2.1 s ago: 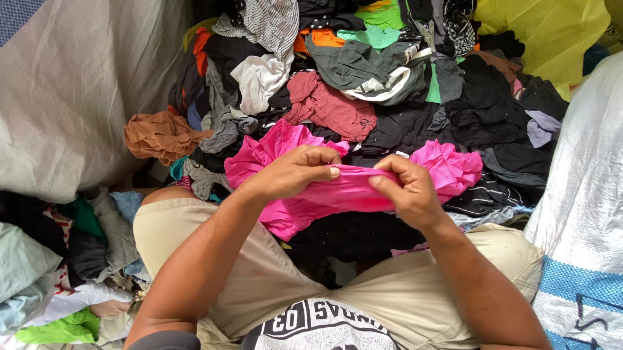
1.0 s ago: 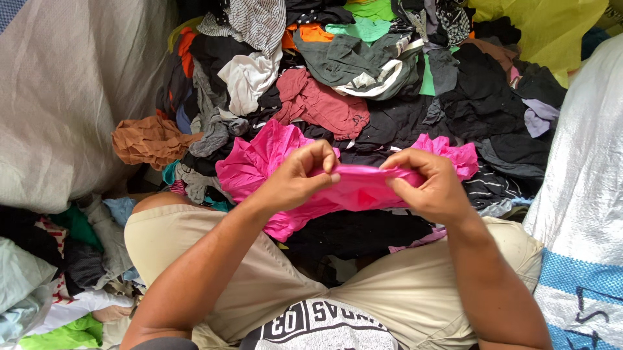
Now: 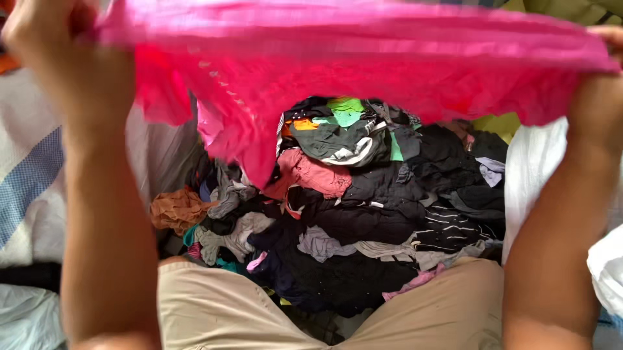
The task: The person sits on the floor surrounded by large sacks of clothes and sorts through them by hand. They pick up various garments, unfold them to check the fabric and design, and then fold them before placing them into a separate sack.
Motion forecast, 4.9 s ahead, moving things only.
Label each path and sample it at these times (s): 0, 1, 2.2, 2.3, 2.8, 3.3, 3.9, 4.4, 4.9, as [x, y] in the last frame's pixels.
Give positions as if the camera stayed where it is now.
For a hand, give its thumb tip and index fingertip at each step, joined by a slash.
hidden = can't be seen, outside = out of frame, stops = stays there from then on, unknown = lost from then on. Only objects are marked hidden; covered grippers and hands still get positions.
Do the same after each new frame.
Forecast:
bright pink garment: [341, 63] [331, 169] [349, 181] [345, 185] [328, 193] [333, 195] [413, 196] [408, 200] [403, 142]
left hand: [111, 43]/[125, 38] [214, 211]/[222, 206] [280, 146]/[280, 144] [272, 163]/[268, 159] [289, 221]/[287, 225] [292, 192]/[286, 198] [346, 203]/[330, 185] [338, 223]/[328, 196] [350, 154]/[352, 138]
right hand: [574, 59]/[568, 46] [482, 220]/[471, 201] [440, 146]/[437, 142] [453, 165]/[451, 160] [373, 224]/[369, 200] [335, 262]/[318, 230] [336, 242]/[341, 241] [353, 233]/[356, 231] [420, 150]/[413, 146]

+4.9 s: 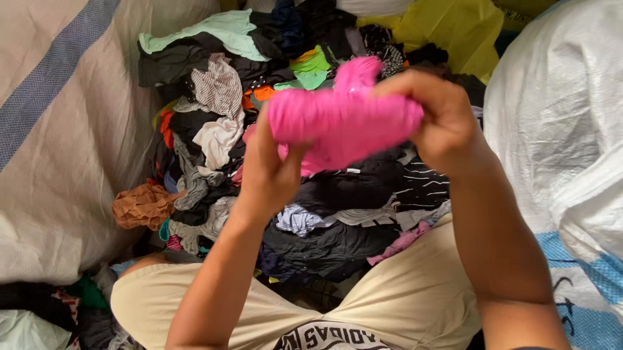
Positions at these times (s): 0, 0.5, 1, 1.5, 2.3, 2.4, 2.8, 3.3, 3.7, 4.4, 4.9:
bright pink garment: [341, 119] [305, 197] [308, 183] [326, 239] outside outside outside outside outside stops
black UNIVERSE T-shirt with striped sleeves: [350, 190] [350, 190] [350, 190] [350, 190] [350, 190] [350, 190] [350, 190] [350, 190] [350, 190] [321, 178] [323, 171]
left hand: [306, 128]/[303, 109] [312, 257]/[301, 260] [292, 224]/[289, 220] [337, 247]/[317, 205] outside outside [30, 281]/outside outside [212, 206]/[200, 189] [305, 210]/[305, 174] [298, 190]/[300, 162]
right hand: [382, 114]/[373, 110] [335, 208]/[320, 208] [326, 223]/[300, 189] [349, 220]/[337, 204] [348, 209]/[335, 197] [347, 208]/[333, 195] [342, 214]/[332, 203] [316, 243]/[304, 221] [334, 238]/[332, 225] [338, 184]/[332, 179] [367, 177]/[355, 184]

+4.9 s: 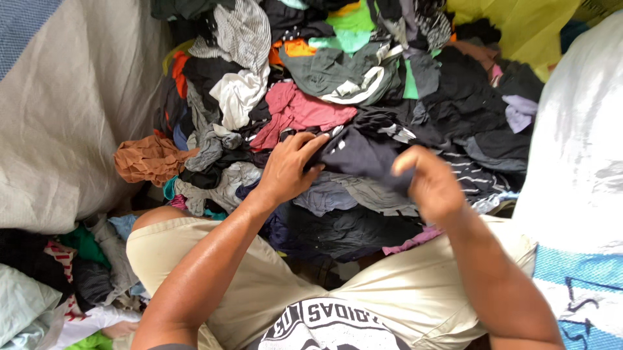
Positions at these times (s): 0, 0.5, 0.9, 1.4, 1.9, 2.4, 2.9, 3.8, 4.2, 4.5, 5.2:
black UNIVERSE T-shirt with striped sleeves: [365, 156] [405, 181] [392, 77] [366, 136] [344, 149] [354, 172] [363, 178] [348, 73] outside [372, 81] [313, 130]
left hand: [321, 168]/[328, 137] [303, 140]/[300, 155] [146, 28]/[164, 27] [243, 188]/[265, 179] [317, 149]/[301, 128] [301, 229]/[282, 221] [372, 117]/[365, 89] outside unknown
right hand: [412, 169]/[395, 174] [594, 97]/[585, 98] outside outside [409, 154]/[422, 126] [478, 109]/[472, 99] [486, 116]/[488, 108] outside outside [615, 152]/[587, 109] [346, 250]/[335, 246]

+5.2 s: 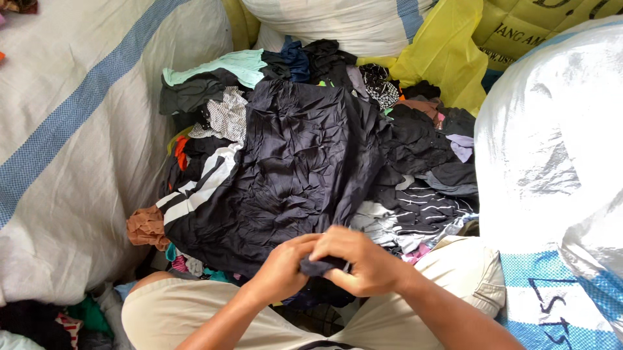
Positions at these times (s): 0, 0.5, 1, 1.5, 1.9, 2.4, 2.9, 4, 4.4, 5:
black UNIVERSE T-shirt with striped sleeves: [287, 175] [282, 194] [306, 23] [311, 149] [314, 166] [320, 165] [317, 164] [321, 178] [313, 177] [322, 190]
left hand: [303, 269]/[329, 250] [103, 278]/[135, 259] outside [167, 225]/[182, 221] [202, 221]/[179, 243] [226, 240]/[196, 262] [230, 251]/[216, 263] [221, 236]/[218, 209] [187, 233]/[198, 223] [242, 231]/[227, 216]
right hand: [324, 269]/[313, 265] [395, 164]/[389, 173] outside [473, 191]/[445, 179] [462, 202]/[441, 203] [452, 201]/[434, 203] [457, 199]/[442, 197] [440, 180]/[433, 171] [423, 223]/[415, 215] [402, 226]/[406, 217]

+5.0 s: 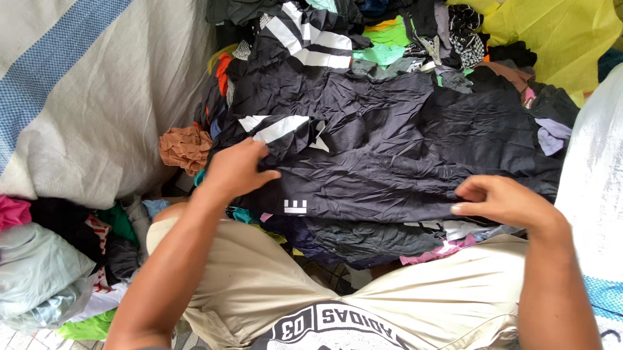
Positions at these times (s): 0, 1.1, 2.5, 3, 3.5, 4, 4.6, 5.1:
black UNIVERSE T-shirt with striped sleeves: [375, 151] [382, 140] [371, 156] [372, 148] [372, 141] [362, 165] [358, 153] [366, 152]
left hand: [278, 175]/[264, 156] [285, 102]/[267, 73] [271, 136]/[256, 142] [367, 114]/[382, 69] [294, 60]/[279, 48] [277, 164]/[284, 146] [248, 162]/[267, 131] [215, 165]/[230, 133]
right hand: [455, 210]/[460, 202] [353, 89]/[346, 97] [365, 123]/[365, 117] [381, 111]/[381, 100] [544, 123]/[542, 110] [454, 164]/[456, 134] [486, 147]/[499, 123] [261, 186]/[254, 166]

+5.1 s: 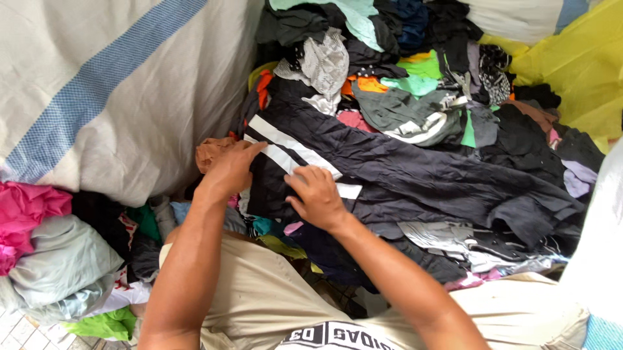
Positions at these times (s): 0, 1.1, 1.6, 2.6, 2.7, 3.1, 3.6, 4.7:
black UNIVERSE T-shirt with striped sleeves: [394, 175] [405, 176] [405, 176] [403, 189] [408, 188] [419, 189] [425, 194] [449, 198]
left hand: [246, 174]/[263, 144] [268, 127]/[259, 124] [297, 157]/[286, 138] [273, 172]/[257, 162] [273, 174]/[260, 164] [301, 165]/[303, 158] [319, 161]/[308, 139] [366, 204]/[356, 199]
right hand: [288, 198]/[286, 178] [346, 178]/[361, 160] [303, 204]/[314, 176] [291, 220]/[314, 173] [291, 221]/[316, 174] [283, 211]/[323, 164] [333, 179]/[324, 172] [392, 188]/[402, 174]

